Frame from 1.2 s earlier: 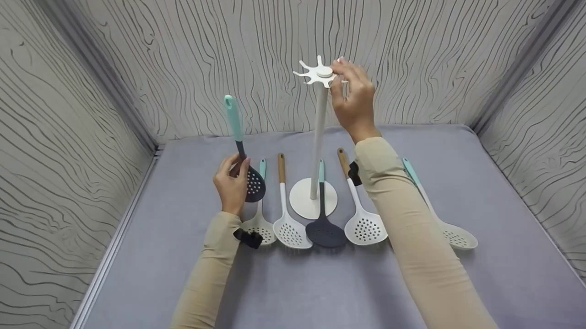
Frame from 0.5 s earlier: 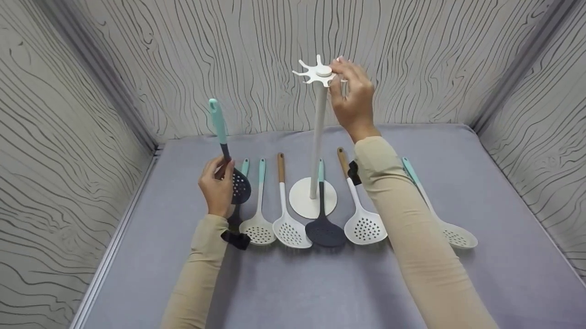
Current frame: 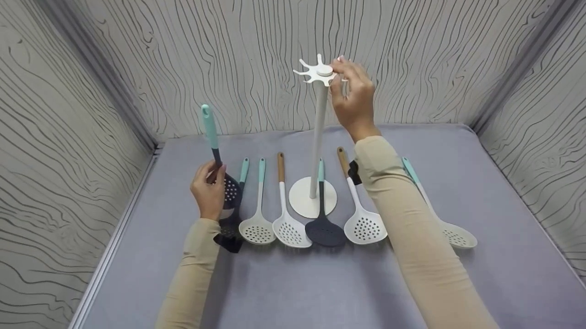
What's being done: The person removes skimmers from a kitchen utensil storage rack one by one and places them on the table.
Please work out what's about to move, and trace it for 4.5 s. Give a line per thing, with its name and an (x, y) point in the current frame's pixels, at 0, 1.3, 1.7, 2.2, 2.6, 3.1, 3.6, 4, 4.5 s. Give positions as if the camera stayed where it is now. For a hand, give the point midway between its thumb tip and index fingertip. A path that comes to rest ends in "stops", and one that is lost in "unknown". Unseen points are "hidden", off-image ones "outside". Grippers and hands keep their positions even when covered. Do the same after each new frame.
dark skimmer with teal handle: (217, 157) (191, 170) (187, 172) (187, 174) (189, 176) (193, 179) (193, 182) (194, 186) (200, 187)
left hand: (230, 171) (202, 182) (198, 184) (198, 186) (200, 189) (202, 193) (202, 194) (204, 197) (208, 201)

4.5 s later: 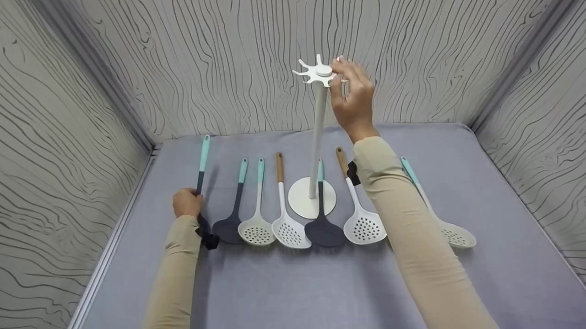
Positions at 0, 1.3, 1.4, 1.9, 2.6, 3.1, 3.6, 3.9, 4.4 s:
dark skimmer with teal handle: (199, 188) (201, 194) (202, 195) (205, 198) (204, 200) stops
left hand: (207, 202) (205, 202) (206, 202) (211, 203) (212, 208) (213, 210) (215, 210) (218, 202) (239, 182)

